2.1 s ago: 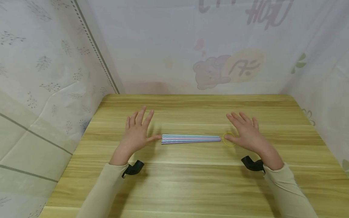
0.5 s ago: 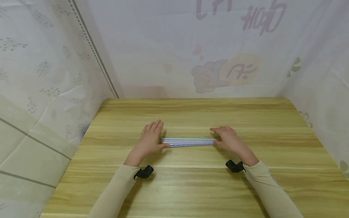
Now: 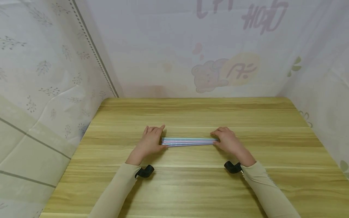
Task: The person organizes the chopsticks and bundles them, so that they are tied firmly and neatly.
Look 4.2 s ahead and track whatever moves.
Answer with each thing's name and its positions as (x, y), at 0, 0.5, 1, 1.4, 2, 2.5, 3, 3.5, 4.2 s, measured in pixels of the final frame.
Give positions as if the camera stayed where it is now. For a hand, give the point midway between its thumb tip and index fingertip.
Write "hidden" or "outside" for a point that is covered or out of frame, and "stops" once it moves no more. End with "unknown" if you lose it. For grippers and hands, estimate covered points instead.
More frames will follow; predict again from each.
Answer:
left hand: (161, 136) (162, 138) (162, 144) stops

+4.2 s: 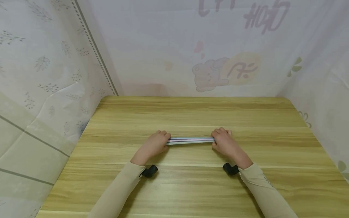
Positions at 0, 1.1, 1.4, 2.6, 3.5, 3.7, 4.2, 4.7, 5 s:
left hand: (163, 144) (160, 138) (162, 140) (166, 142) (166, 141) (166, 141) (169, 138) (167, 141) (168, 138)
right hand: (210, 142) (205, 138) (204, 140) (205, 140) (202, 139) (202, 138) (202, 136) stops

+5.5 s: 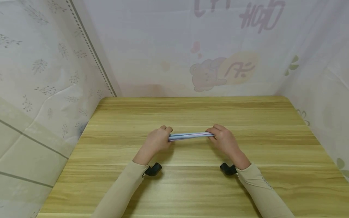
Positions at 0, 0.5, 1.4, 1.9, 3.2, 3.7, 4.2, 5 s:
left hand: (167, 138) (165, 141) (165, 139) (165, 138) (162, 135) stops
right hand: (202, 135) (203, 135) (204, 124) (203, 125) (207, 116) (213, 111) (217, 111) (226, 132)

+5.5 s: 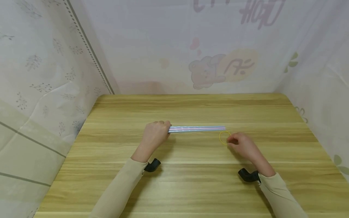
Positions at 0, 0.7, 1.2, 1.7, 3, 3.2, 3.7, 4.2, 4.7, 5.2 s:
bunch of pastel chopsticks: (193, 129) (192, 128) (191, 127) (192, 128) (192, 126) (192, 124) (191, 123) (189, 121) (187, 118) (189, 121)
yellow rubber band: (225, 138) (224, 139) (223, 140) (225, 128) (211, 129) (210, 132) (208, 132) (206, 134) (208, 128) (214, 125)
left hand: (162, 130) (161, 128) (161, 128) (161, 128) (162, 127) (161, 126) stops
right hand: (224, 144) (222, 146) (221, 144) (221, 129) (207, 135) (207, 135) (205, 139) (201, 134) (206, 127) (215, 122)

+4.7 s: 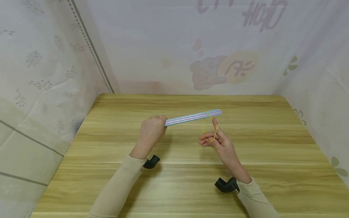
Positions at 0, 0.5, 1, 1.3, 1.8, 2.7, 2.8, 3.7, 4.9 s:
bunch of pastel chopsticks: (189, 118) (191, 121) (191, 124) (193, 125) (193, 124) (191, 123) (190, 123) (188, 119) (192, 126)
yellow rubber band: (210, 128) (216, 126) (218, 126) (215, 127) (212, 126) (211, 129) (211, 130) (213, 129) (217, 127)
right hand: (208, 128) (217, 123) (216, 119) (211, 122) (211, 125) (210, 136) (210, 137) (211, 128) (214, 124)

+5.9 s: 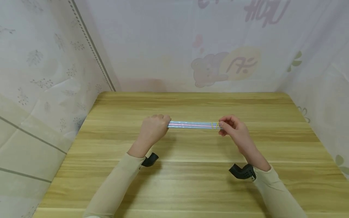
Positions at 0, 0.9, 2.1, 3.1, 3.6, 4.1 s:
right hand: (216, 123) (210, 128) (210, 128) (203, 128) (202, 126) (208, 129)

